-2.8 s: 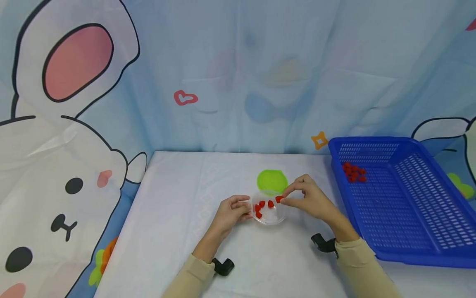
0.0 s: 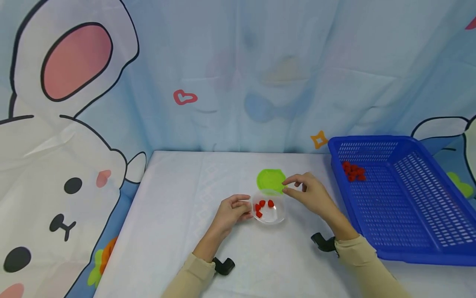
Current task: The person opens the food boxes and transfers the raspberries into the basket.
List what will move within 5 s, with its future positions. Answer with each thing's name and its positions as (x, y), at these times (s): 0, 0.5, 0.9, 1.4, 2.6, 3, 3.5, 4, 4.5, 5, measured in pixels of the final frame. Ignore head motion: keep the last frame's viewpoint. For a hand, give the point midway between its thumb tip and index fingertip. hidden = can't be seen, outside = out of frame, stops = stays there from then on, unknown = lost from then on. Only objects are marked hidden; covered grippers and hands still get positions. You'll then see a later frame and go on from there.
red raspberry: (262, 203) (262, 203) (262, 203) (264, 207) (295, 185) (339, 162) (349, 166) hidden hidden hidden
right hand: (295, 187) (280, 202) (276, 203) (275, 206) (306, 186) (346, 163) (358, 166) (357, 173) (350, 157) (308, 176)

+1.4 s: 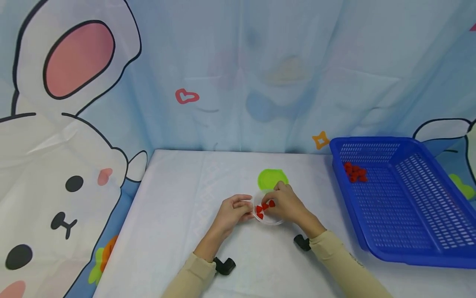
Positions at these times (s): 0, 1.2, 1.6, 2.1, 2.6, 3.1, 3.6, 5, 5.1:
red raspberry: (265, 207) (296, 185) (341, 163) (350, 167) hidden hidden hidden hidden hidden
right hand: (276, 206) (307, 186) (348, 164) (360, 166) (359, 174) (351, 158) (310, 177) (285, 206) (283, 206)

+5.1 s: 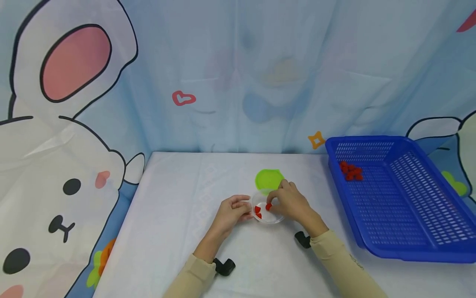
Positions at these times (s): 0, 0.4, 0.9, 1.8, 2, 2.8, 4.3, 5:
red raspberry: (269, 207) (267, 198) (290, 185) (357, 156) (354, 162) hidden hidden hidden
right hand: (281, 206) (280, 198) (302, 185) (367, 156) (364, 161) (358, 149) (277, 198) (273, 206)

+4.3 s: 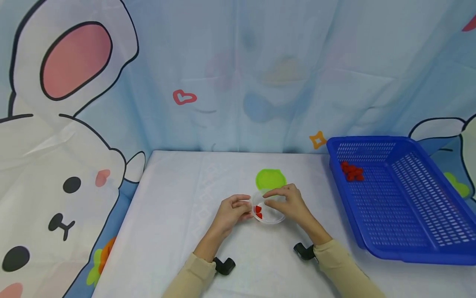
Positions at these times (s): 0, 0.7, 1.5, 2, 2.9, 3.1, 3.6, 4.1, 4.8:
red raspberry: (258, 209) (259, 209) (258, 203) (273, 189) (365, 163) (368, 170) (366, 176) stops
right hand: (277, 198) (274, 207) (274, 203) (289, 191) (381, 162) (385, 171) (383, 171) (353, 162) (290, 193)

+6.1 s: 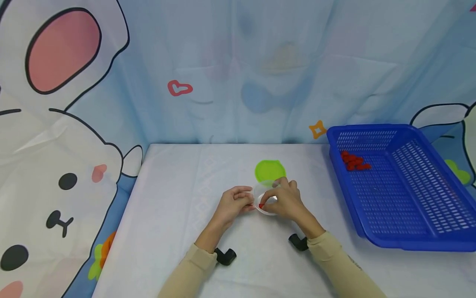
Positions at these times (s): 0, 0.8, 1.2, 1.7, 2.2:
red raspberry: (261, 205) (303, 174) (351, 154) (358, 167) hidden
right hand: (275, 204) (316, 173) (360, 154) (369, 167) unknown

